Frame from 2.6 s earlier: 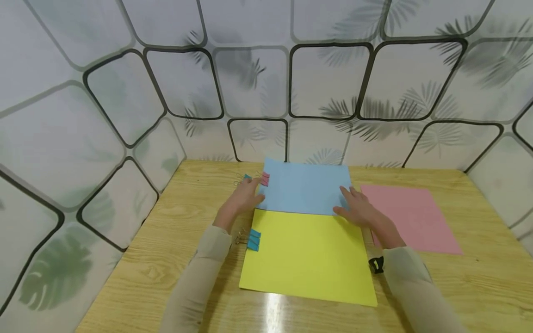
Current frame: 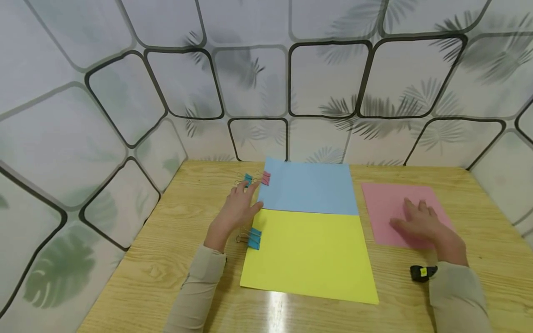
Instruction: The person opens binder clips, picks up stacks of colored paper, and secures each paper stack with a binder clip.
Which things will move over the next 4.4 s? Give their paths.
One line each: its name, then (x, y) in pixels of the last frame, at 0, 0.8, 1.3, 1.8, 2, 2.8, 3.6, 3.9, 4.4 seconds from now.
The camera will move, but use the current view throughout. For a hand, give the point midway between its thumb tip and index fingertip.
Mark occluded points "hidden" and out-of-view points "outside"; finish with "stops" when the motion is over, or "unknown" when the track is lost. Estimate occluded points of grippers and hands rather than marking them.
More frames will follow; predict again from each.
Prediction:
left hand: (261, 192) (257, 193) (255, 192) (246, 191) (241, 186) (237, 179) (233, 178) (234, 178) (238, 177)

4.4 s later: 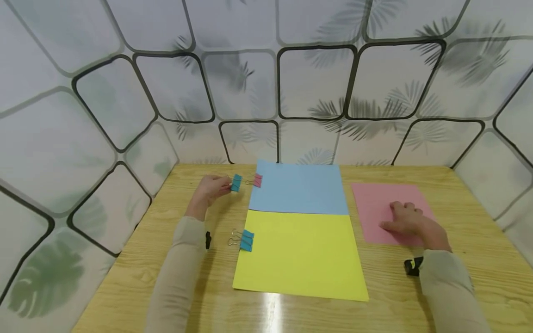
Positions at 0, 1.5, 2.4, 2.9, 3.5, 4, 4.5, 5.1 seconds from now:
teal binder clip: (236, 183) (232, 178) (229, 181) (225, 179) stops
right hand: (388, 215) (388, 215) (389, 213) (394, 211) (409, 210) stops

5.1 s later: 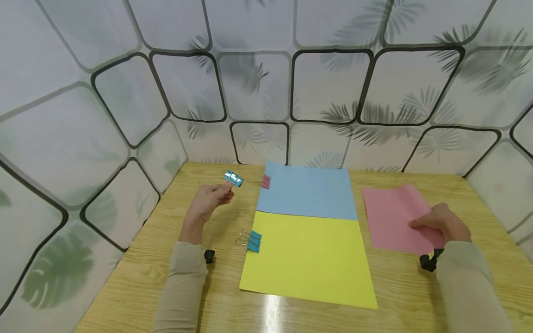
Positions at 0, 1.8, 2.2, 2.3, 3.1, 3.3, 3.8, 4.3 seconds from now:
teal binder clip: (234, 179) (240, 179) (242, 180) (243, 180) (256, 185) (259, 187) (265, 192) (270, 194)
pink paper stack: (402, 219) (411, 208) (390, 203) (383, 203) (366, 203) (361, 204) (352, 207) (346, 209)
left hand: (232, 187) (237, 188) (240, 188) (241, 189) (251, 195) (255, 197) (260, 201) (264, 203)
right hand: (419, 221) (433, 211) (410, 202) (405, 200) (390, 197) (385, 196) (375, 198) (370, 198)

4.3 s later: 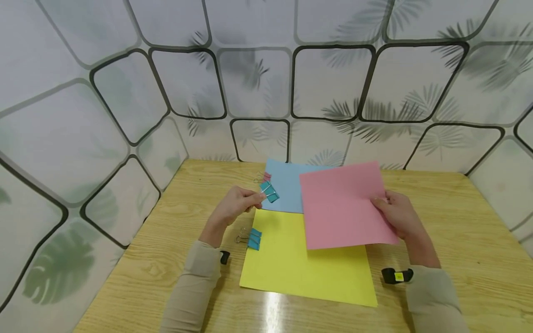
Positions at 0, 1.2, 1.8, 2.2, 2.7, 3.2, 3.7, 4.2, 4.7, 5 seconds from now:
teal binder clip: (270, 191) (277, 201) (282, 207) (282, 209) (284, 210) (284, 211) (285, 209) (285, 209) (284, 203) (284, 202)
pink paper stack: (346, 206) (338, 208) (335, 208) (334, 208) (331, 210) stops
left hand: (264, 200) (270, 208) (272, 215) (272, 218) (273, 218) (273, 219) (274, 217) (277, 215) (277, 206) (276, 203)
right hand: (371, 195) (363, 194) (361, 192) (360, 192) (356, 192) (353, 195) stops

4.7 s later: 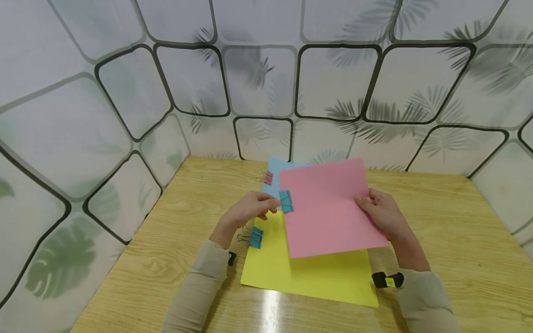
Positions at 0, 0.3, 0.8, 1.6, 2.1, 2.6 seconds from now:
teal binder clip: (286, 202) (287, 201) (288, 200) (298, 196) (316, 201) hidden
pink paper stack: (330, 208) (330, 208) (331, 208) (339, 207) (357, 212) hidden
left hand: (279, 205) (278, 202) (278, 200) (287, 199) (303, 202) unknown

